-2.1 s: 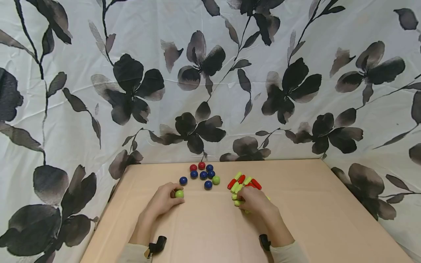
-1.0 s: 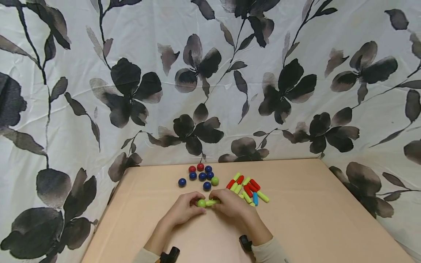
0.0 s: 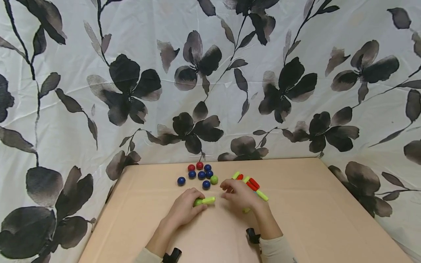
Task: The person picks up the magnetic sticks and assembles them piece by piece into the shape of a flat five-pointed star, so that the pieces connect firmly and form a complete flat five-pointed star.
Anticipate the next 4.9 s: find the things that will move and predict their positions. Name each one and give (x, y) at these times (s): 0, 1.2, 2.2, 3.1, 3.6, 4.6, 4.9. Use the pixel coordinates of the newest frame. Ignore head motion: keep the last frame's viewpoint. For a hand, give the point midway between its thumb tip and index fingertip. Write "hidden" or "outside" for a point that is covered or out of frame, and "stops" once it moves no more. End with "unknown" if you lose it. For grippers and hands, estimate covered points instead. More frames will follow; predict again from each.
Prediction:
green magnetic ball: (199, 202) (203, 202) (203, 203) (197, 205) (193, 203) (183, 198) (185, 199)
lime green magnetic stick: (209, 200) (194, 204) (194, 205) hidden hidden hidden hidden
lime green magnetic stick: hidden (225, 195) (213, 202) (207, 202) (204, 201) (193, 195) (195, 197)
dark blue magnetic ball: (206, 185) (206, 185) (206, 185) (206, 185) (206, 185) (207, 193) (210, 197)
left hand: (204, 204) (203, 204) (203, 205) (202, 208) (199, 205) (188, 200) (191, 201)
right hand: (220, 194) (221, 199) (211, 204) (209, 203) (206, 202) (203, 196) (205, 201)

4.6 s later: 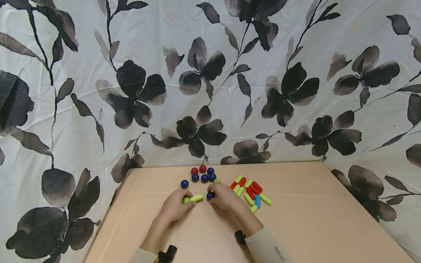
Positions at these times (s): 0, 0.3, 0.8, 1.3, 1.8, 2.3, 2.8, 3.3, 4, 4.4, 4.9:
left hand: (192, 202) (195, 203) (197, 205) stops
right hand: (206, 199) (209, 203) (209, 204) (209, 204) (207, 205) (221, 192) (229, 186) (227, 191) (228, 195) (226, 192) (226, 183)

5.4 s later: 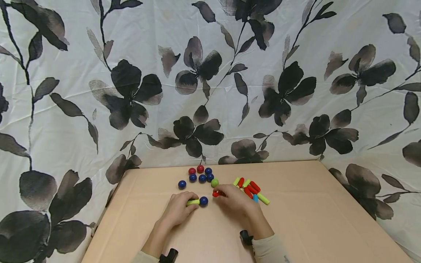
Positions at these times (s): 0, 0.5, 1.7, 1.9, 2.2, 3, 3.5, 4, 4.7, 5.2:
green magnetic ball: hidden hidden (169, 204) (169, 204) hidden hidden hidden (166, 212) stops
lime green magnetic stick: hidden hidden (159, 209) (158, 210) (158, 215) (155, 226) stops
dark blue magnetic ball: (203, 201) (204, 201) (193, 201) (193, 201) (192, 200) (191, 200) (191, 201) hidden hidden hidden
red magnetic stick: (217, 194) (213, 202) (203, 202) (203, 201) (203, 200) (202, 199) stops
green magnetic ball: (214, 183) (214, 183) (214, 183) (214, 183) (214, 183) (214, 196) (212, 197) (210, 198) stops
right hand: (213, 197) (208, 204) (205, 205) (209, 197) (212, 184) (209, 198) (207, 199) (205, 200) (219, 189) (235, 186)

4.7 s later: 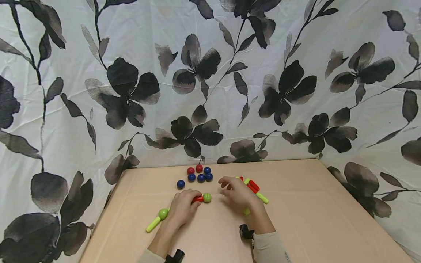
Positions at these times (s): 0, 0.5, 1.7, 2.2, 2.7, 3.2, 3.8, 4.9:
green magnetic ball: (163, 213) (163, 213) (163, 213) (163, 213) (163, 213) (160, 212) (159, 213) (147, 222)
lime green magnetic stick: (153, 224) (153, 224) (153, 224) (153, 224) (153, 224) (150, 222) (148, 223) (137, 235)
lime green magnetic stick: hidden hidden hidden hidden hidden (168, 208) (167, 207) (158, 213)
lime green magnetic stick: (235, 190) (235, 190) (233, 192) (222, 183) (216, 197) (214, 197) (212, 200) (201, 196)
right hand: (218, 189) (234, 186) (230, 197) (218, 186) (210, 200) (211, 201) (209, 203) (209, 182)

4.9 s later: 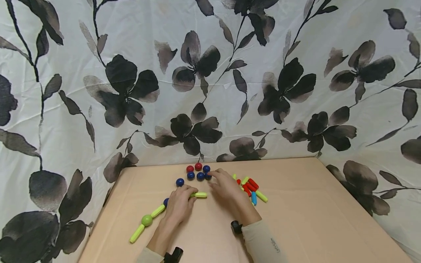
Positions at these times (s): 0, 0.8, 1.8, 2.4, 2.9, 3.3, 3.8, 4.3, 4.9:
green magnetic ball: (147, 220) (147, 220) (147, 220) (140, 222) stops
lime green magnetic stick: (137, 233) (137, 233) (137, 233) (130, 235) stops
dark blue magnetic ball: (208, 175) (211, 183) (212, 195) (206, 197) stops
lime green magnetic stick: hidden hidden hidden (237, 192) (237, 192) (237, 192) (237, 192) (236, 191) (217, 193)
right hand: (208, 180) (207, 186) (206, 198) (204, 198) (225, 184) (233, 188) (235, 195) (232, 194) (214, 196)

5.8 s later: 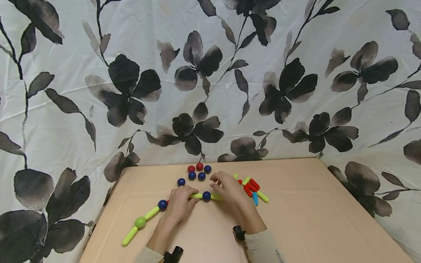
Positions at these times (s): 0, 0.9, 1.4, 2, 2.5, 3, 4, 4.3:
green magnetic ball: (140, 222) (140, 222) (140, 222) (140, 222) (140, 222) (147, 220) (165, 218) (176, 220)
lime green magnetic stick: (130, 235) (130, 235) (130, 235) (130, 235) (130, 235) (140, 234) (160, 230) (174, 234)
lime green magnetic stick: (152, 213) (152, 213) (152, 213) (152, 213) (152, 213) (159, 211) (173, 208) (181, 210)
dark blue magnetic ball: (162, 205) (162, 205) (162, 205) (162, 205) (162, 205) (168, 203) (180, 197) (186, 198)
red magnetic stick: hidden hidden hidden hidden hidden (179, 199) (189, 191) (194, 190)
green magnetic ball: hidden hidden hidden hidden hidden (190, 195) (198, 185) (201, 183)
lime green magnetic stick: (196, 196) (196, 196) (196, 195) (196, 195) (195, 195) (201, 195) (207, 190) (209, 189)
dark blue magnetic ball: (207, 196) (206, 197) (206, 196) (206, 196) (206, 196) (212, 195) (217, 194) (217, 196)
lime green magnetic stick: (217, 197) (217, 197) (217, 197) (217, 197) (216, 197) (222, 196) (224, 205) (222, 207)
dark blue magnetic ball: (201, 176) (201, 177) (205, 179) (228, 193) (225, 194) (227, 200) (230, 212) (226, 216)
left hand: (198, 197) (197, 198) (197, 197) (197, 197) (197, 197) (173, 203) (174, 211) (181, 215)
right hand: (208, 185) (199, 178) (201, 183) (222, 197) (216, 201) (221, 202) (224, 213) (221, 217)

